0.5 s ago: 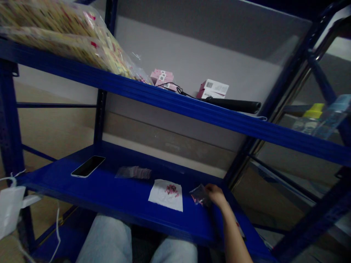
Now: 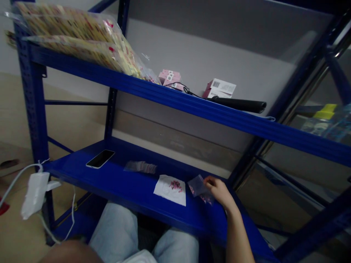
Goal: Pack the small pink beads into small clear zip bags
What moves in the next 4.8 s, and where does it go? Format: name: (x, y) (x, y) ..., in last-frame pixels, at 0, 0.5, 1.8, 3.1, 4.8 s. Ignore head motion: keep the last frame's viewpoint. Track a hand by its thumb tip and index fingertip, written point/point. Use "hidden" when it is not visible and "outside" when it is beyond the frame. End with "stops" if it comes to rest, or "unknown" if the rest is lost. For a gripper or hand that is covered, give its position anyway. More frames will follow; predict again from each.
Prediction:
small clear zip bag: (198, 186) (177, 187) (162, 186) (166, 204) (143, 170)
right hand: (206, 184)/(204, 185) (186, 188)/(185, 191) (168, 197)/(164, 194) (169, 205)/(162, 207) (183, 166)/(185, 171)

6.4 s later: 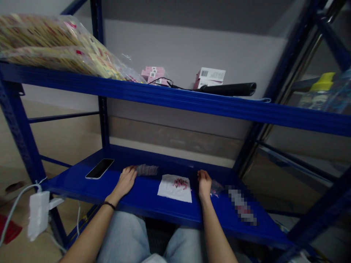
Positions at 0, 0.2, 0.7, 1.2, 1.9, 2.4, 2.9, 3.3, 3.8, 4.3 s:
small clear zip bag: (132, 169) (131, 170) (126, 172) stops
small clear zip bag: (216, 188) (216, 188) (216, 188) (216, 188) (211, 185) (171, 189) (168, 193) (166, 199) (168, 203) (174, 206)
left hand: (136, 171)/(138, 167) (134, 166)/(134, 163) (138, 177)/(138, 173) (143, 187)/(145, 187) (144, 184)/(139, 193) (179, 192)/(182, 188) (172, 195)/(174, 198) (171, 199)/(175, 200) (164, 199)/(165, 206) (174, 202)/(178, 207)
right hand: (203, 171)/(197, 172) (201, 183)/(198, 183) (188, 182)/(185, 184) (223, 184)/(220, 180) (220, 182)/(215, 183) (182, 191)/(180, 191) (173, 198)/(171, 199) (172, 199)/(169, 197) (176, 202)/(173, 199) (175, 203)/(171, 200)

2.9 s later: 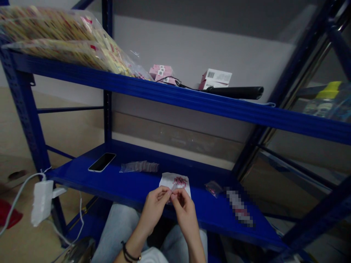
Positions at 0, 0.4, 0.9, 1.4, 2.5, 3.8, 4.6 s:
small clear zip bag: (171, 188) (169, 194) (170, 198) (176, 201) (166, 195) (127, 165) (132, 168)
left hand: (173, 192)/(174, 195) (171, 195)/(175, 197) (163, 195)/(164, 202) (174, 198)/(177, 203) (159, 183)/(162, 177) (132, 168)/(131, 161) (137, 175)/(136, 167)
right hand: (172, 195)/(171, 196) (172, 195)/(169, 194) (175, 199)/(172, 196) (174, 199)/(170, 196) (173, 198)/(168, 193) (175, 178)/(176, 180) (216, 179)/(215, 180)

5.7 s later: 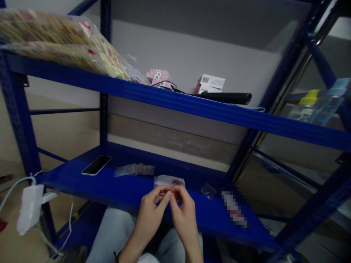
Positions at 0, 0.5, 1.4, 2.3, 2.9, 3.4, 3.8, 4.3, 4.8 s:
small clear zip bag: (165, 183) (164, 186) hidden (154, 199) (140, 185) (126, 167) (125, 170) (128, 167) (124, 170)
left hand: (171, 194)/(173, 190) (163, 194)/(166, 196) (165, 203)/(167, 208) (150, 189)/(151, 181) (137, 176)/(133, 168) (127, 166)/(126, 164) (131, 172)/(133, 168) (133, 172)/(134, 168) (147, 182)/(148, 178)
right hand: (171, 193)/(169, 193) (164, 196)/(163, 194) (167, 206)/(162, 208) (167, 202)/(164, 199) (188, 170)/(186, 174) (171, 178)/(172, 182) (169, 180)/(169, 183) (207, 180)/(205, 179) (214, 182)/(211, 181)

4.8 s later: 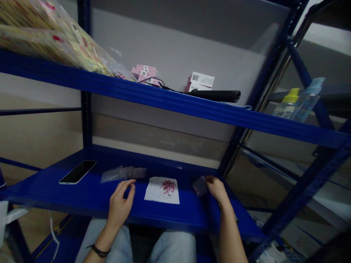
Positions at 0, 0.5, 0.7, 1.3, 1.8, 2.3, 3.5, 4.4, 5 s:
small clear zip bag: (200, 186) (153, 192) (153, 190) (147, 198) (154, 202) (153, 202) (131, 204) (117, 169) (118, 171)
left hand: (136, 187)/(137, 182) (158, 204)/(158, 195) (155, 202)/(158, 198) (152, 204)/(157, 207) (149, 206)/(150, 213) (161, 222)/(163, 234) (131, 194)/(133, 186) (120, 171)/(121, 166) (124, 173)/(122, 163)
right hand: (205, 181)/(202, 180) (159, 202)/(158, 198) (156, 204)/(156, 198) (156, 206)/(153, 205) (157, 210)/(150, 206) (157, 209)/(158, 197) (175, 177)/(174, 182) (162, 182)/(163, 184) (167, 178)/(165, 181)

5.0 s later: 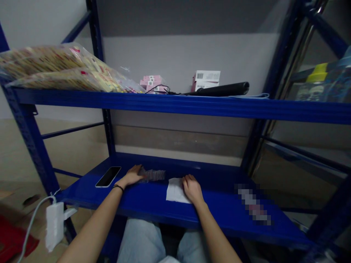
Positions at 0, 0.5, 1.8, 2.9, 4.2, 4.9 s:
small clear zip bag: (140, 174) (138, 177) (176, 191) (178, 191) (176, 191) (170, 190)
left hand: (145, 176)/(142, 166) (148, 172)/(145, 169) (182, 196)/(180, 184) (184, 199)/(180, 184) (181, 195)/(180, 185) (163, 183)/(171, 181)
right hand: (185, 178)/(184, 182) (193, 174)/(191, 180) (190, 192)/(186, 192) (186, 183)/(184, 185) (186, 184)/(183, 186) (194, 189)/(192, 190)

